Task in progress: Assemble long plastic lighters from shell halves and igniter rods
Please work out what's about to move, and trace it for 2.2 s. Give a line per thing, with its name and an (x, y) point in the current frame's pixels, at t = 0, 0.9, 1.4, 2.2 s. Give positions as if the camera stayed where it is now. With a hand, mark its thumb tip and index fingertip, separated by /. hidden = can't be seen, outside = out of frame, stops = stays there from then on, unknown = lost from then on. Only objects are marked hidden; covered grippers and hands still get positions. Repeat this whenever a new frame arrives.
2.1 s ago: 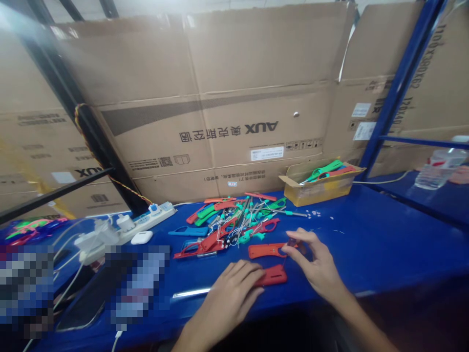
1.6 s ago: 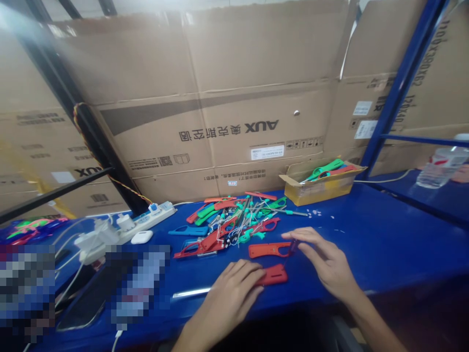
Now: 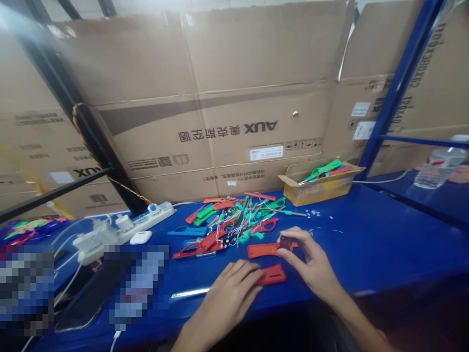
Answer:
red long lighter with metal rod: (256, 278) (256, 277) (251, 279) (255, 251)
left hand: (260, 287)/(267, 277) (261, 285)/(263, 263) (262, 282)/(251, 261) (255, 278)/(260, 271)
right hand: (281, 248)/(281, 238) (285, 249)/(288, 225) (257, 285)/(254, 264) (263, 257)/(257, 247)

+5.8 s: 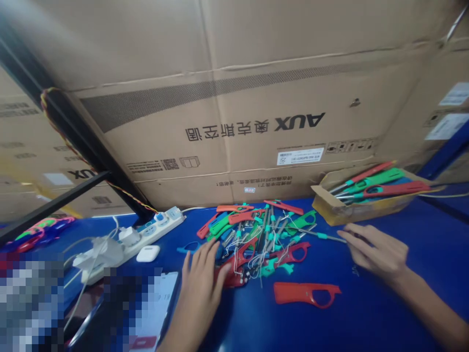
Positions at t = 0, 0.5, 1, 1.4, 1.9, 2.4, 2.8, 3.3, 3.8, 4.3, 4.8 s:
red lighter shell half: (234, 208) (234, 208) (235, 207) (265, 328) (269, 345) outside outside outside outside outside outside
metal igniter rod with green collar: hidden hidden hidden hidden hidden hidden hidden hidden hidden (192, 211) (210, 225)
left hand: (224, 265)/(224, 243) (240, 222)/(243, 215) (229, 219)/(232, 208) (294, 335)/(284, 304) (243, 319)/(233, 286) (247, 326)/(245, 323) (246, 324)/(244, 312) (239, 242)/(237, 237) unknown
right hand: (346, 230)/(338, 232) (343, 279)/(327, 279) (329, 260)/(312, 253) (294, 344)/(278, 316) outside/(296, 329) (319, 341)/(309, 321) (323, 328)/(310, 310) (321, 314)/(311, 299) (323, 320)/(314, 307) (326, 331)/(312, 313) (238, 248)/(237, 246)

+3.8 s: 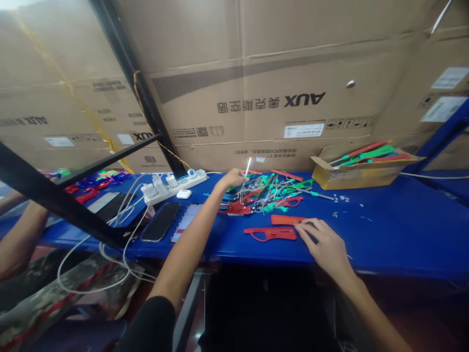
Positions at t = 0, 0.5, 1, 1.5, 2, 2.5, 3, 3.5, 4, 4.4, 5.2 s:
red lighter shell half: (273, 234) (271, 228) (266, 225) stops
metal igniter rod with green collar: hidden (220, 152) (230, 166) (235, 171) (226, 169) (233, 178) (251, 212) (249, 216) (246, 221) (237, 218) (240, 225)
right hand: (299, 228)/(296, 228) (299, 230)/(293, 229) (246, 194)/(246, 194) (253, 193)/(251, 194) (253, 198)/(253, 200) (253, 194)/(248, 191) (263, 214)/(260, 216) (276, 223)/(272, 223) (272, 229)/(268, 217) (277, 232)/(275, 227) (281, 231)/(276, 229)

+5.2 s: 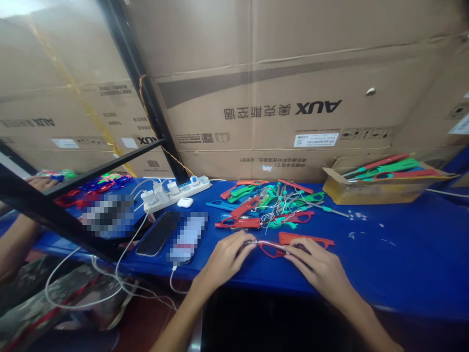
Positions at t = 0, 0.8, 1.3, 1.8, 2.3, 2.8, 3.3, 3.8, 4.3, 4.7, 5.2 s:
right hand: (292, 254)/(286, 250) (292, 254)/(286, 253) (291, 252)/(285, 252) (290, 252)/(283, 251) (289, 254)/(284, 253) (290, 252)/(285, 255) (290, 253)/(282, 251) (286, 258)/(283, 257) (284, 258)/(279, 249) stops

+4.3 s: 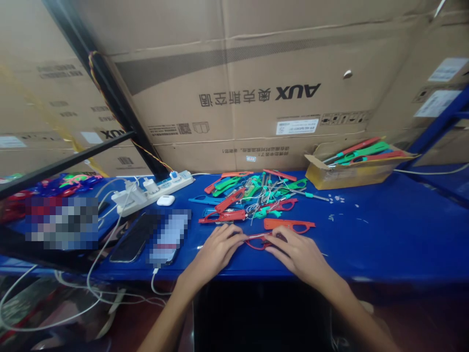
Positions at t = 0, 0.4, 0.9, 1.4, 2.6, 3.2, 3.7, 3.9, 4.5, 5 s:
left hand: (242, 242)/(249, 239) (242, 242)/(251, 238) (242, 243)/(250, 239) (242, 242)/(250, 238) (242, 242)/(246, 238) (242, 242)/(246, 240) (243, 242)/(246, 239) (243, 243)/(246, 238) (244, 221)/(247, 215) (254, 197)/(254, 197)
right hand: (269, 247)/(264, 238) (267, 247)/(263, 237) (267, 247)/(264, 238) (270, 245)/(265, 237) (274, 244)/(270, 242) (274, 245)/(271, 243) (274, 243)/(271, 243) (277, 242)/(272, 241) (301, 234)/(286, 223) (287, 176)/(278, 173)

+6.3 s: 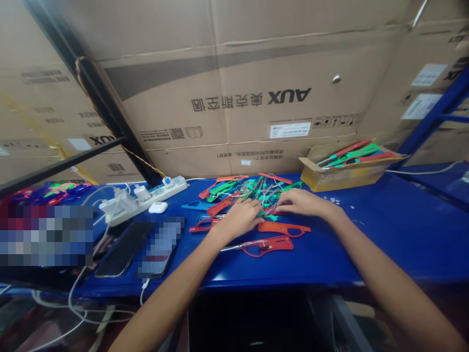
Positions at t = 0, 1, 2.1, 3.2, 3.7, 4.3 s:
small green plastic trigger: hidden (272, 220) (271, 247) (254, 249) (255, 249) (258, 248)
left hand: (263, 220)/(262, 216) (207, 231)/(202, 214) (266, 254)/(269, 247) (249, 245)/(249, 249) (251, 244)/(249, 246) (253, 244)/(251, 246)
right hand: (275, 210)/(275, 213) (266, 225)/(265, 224) (278, 249)/(274, 245) (275, 255)/(267, 249) stops

